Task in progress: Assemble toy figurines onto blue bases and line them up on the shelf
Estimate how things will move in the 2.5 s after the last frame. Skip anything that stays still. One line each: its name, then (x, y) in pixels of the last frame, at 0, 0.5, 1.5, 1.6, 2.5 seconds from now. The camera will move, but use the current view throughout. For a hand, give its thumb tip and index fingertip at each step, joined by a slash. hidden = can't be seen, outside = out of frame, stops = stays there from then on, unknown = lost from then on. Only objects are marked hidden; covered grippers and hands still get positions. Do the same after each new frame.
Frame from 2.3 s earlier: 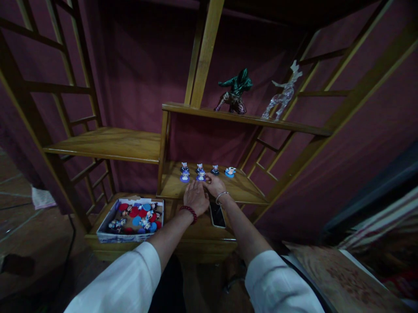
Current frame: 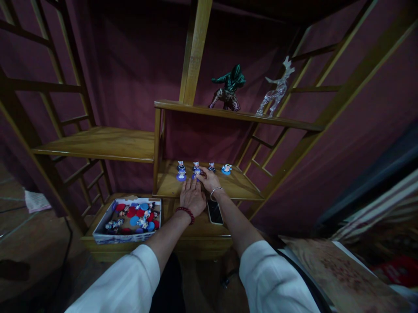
left hand: (203, 193)/(200, 181) (203, 193)/(200, 181) (203, 193)/(200, 182) (203, 193)/(199, 182) (187, 214)/(198, 211)
right hand: (197, 176)/(196, 168) (197, 176)/(196, 170) (199, 176)/(198, 166) (202, 176)/(200, 166) (208, 191)/(206, 187)

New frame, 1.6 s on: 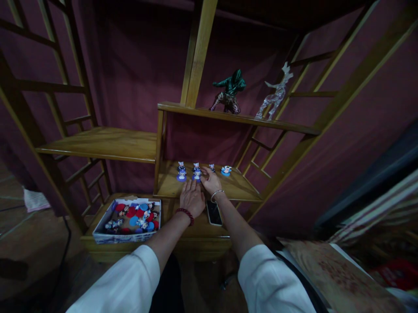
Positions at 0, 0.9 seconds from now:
left hand: (202, 194)/(199, 183) (187, 214)/(198, 212)
right hand: (202, 177)/(200, 168) (208, 192)/(206, 188)

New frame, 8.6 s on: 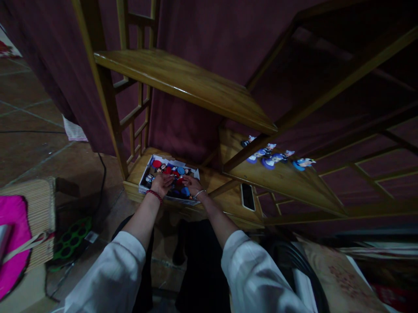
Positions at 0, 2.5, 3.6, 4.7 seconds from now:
left hand: (169, 176)/(171, 175) (176, 186)/(174, 186) stops

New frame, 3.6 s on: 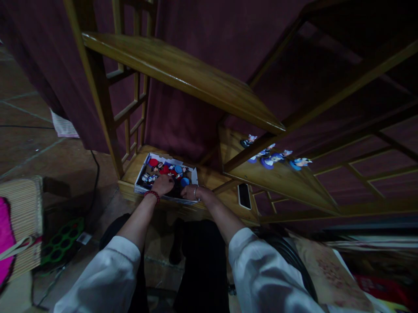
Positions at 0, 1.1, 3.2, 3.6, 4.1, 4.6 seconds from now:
left hand: (173, 181)/(173, 183) (173, 183)/(174, 185) (176, 185)/(177, 186) (175, 184)/(177, 186) (175, 184)/(176, 185) (164, 179)/(166, 180)

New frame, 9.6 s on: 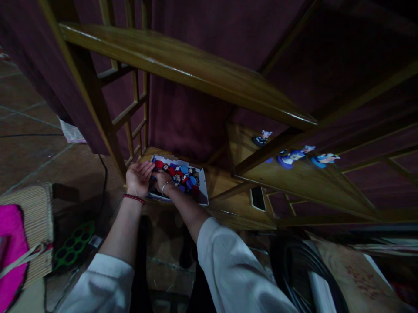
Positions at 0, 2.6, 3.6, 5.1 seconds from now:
small white and purple toy figurine: hidden (163, 176) (169, 177) (179, 183)
left hand: (140, 165)/(147, 162) (163, 170)/(164, 169) (170, 175)/(172, 170) (168, 170)/(165, 165)
right hand: (155, 183)/(151, 177) (164, 180)/(164, 174) (171, 180)/(169, 177) (182, 184)/(181, 179)

